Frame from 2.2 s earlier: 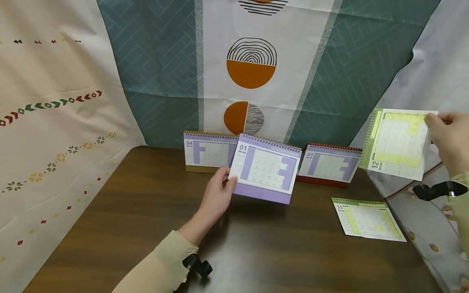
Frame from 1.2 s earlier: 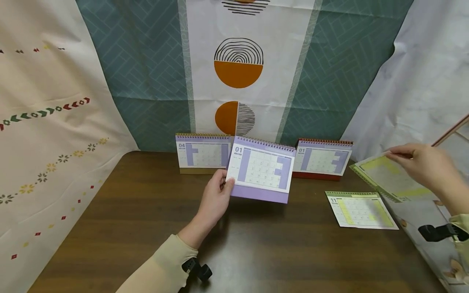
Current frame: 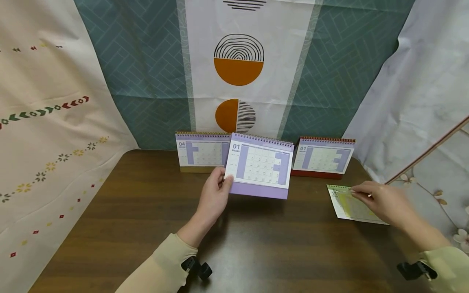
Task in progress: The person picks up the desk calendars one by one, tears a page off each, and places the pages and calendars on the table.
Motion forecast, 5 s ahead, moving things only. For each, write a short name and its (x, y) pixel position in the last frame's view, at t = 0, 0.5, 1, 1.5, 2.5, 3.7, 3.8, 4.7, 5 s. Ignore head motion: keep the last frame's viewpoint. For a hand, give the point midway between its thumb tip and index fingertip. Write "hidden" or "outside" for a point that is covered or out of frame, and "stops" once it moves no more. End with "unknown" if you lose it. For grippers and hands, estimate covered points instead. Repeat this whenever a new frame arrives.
yellow-green calendar page: (358, 203) (361, 199) (364, 205) (369, 215) stops
left hand: (230, 177) (231, 177) (232, 178) (234, 177) (237, 177) stops
right hand: (351, 194) (341, 215) (334, 213) (298, 181) (285, 174) (286, 179) (287, 180) (284, 185) (284, 181)

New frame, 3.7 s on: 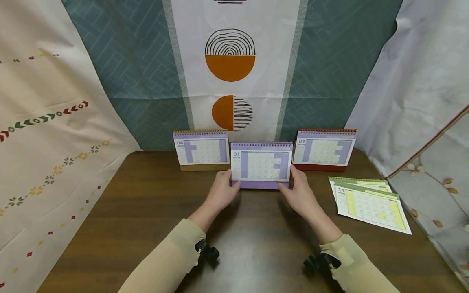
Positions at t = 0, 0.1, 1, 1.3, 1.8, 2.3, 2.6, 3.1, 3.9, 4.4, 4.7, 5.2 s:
desk calendar with purple base: (261, 165) (261, 167) (260, 169) (260, 166) (261, 161) (260, 155) (261, 153) (262, 150) stops
left hand: (236, 177) (236, 178) (235, 179) (234, 176) (235, 171) (236, 165) (236, 162) (236, 159) (237, 159) (236, 163) (234, 163) (223, 160)
right hand: (284, 174) (285, 175) (281, 181) (281, 176) (283, 170) (280, 165) (280, 163) (280, 160) (281, 159) (282, 161) (276, 164) (262, 163)

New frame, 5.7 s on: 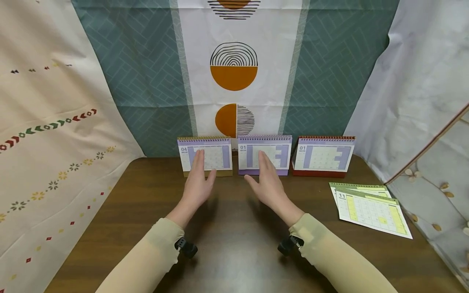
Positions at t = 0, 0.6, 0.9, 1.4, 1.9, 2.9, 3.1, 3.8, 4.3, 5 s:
desk calendar with tan base: (206, 156) (206, 156) (206, 156) (206, 156) (206, 157) (202, 163) (203, 164) (205, 158) (222, 153) (247, 152)
purple April calendar page: (206, 154) (206, 154) (206, 154) (206, 154) (206, 154) (202, 161) (203, 161) (205, 155) (222, 149) (247, 149)
left hand: (207, 160) (187, 156) (181, 157) (179, 159) (182, 161) (177, 169) (177, 170) (178, 164) (193, 158) (220, 161)
right hand: (251, 164) (234, 164) (229, 164) (226, 164) (225, 166) (223, 171) (222, 171) (231, 169) (249, 165) (274, 165)

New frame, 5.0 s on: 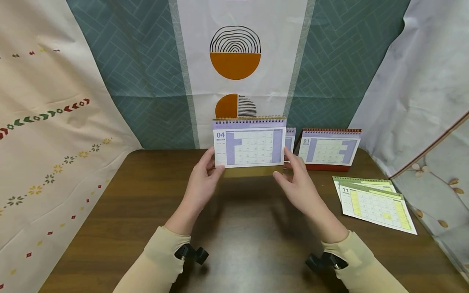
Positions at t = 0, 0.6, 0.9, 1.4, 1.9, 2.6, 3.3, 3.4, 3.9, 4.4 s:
left hand: (220, 156) (224, 160) (224, 162) (226, 163) (224, 162) (226, 163) stops

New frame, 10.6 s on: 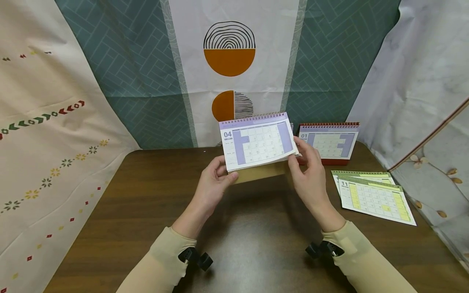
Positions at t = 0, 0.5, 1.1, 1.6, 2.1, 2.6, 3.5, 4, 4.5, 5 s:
desk calendar with tan base: (256, 148) (259, 152) (261, 155) (260, 154) (262, 155) (260, 155) (257, 152) (261, 154) (265, 157) (265, 159)
purple April calendar page: (258, 142) (261, 146) (262, 145) (260, 144) (264, 145) (261, 143) (254, 140) (267, 137) (276, 131) (278, 129)
right hand: (290, 147) (282, 156) (270, 162) (268, 160) (254, 160) (243, 159) (256, 138) (269, 121) (275, 111) (275, 108)

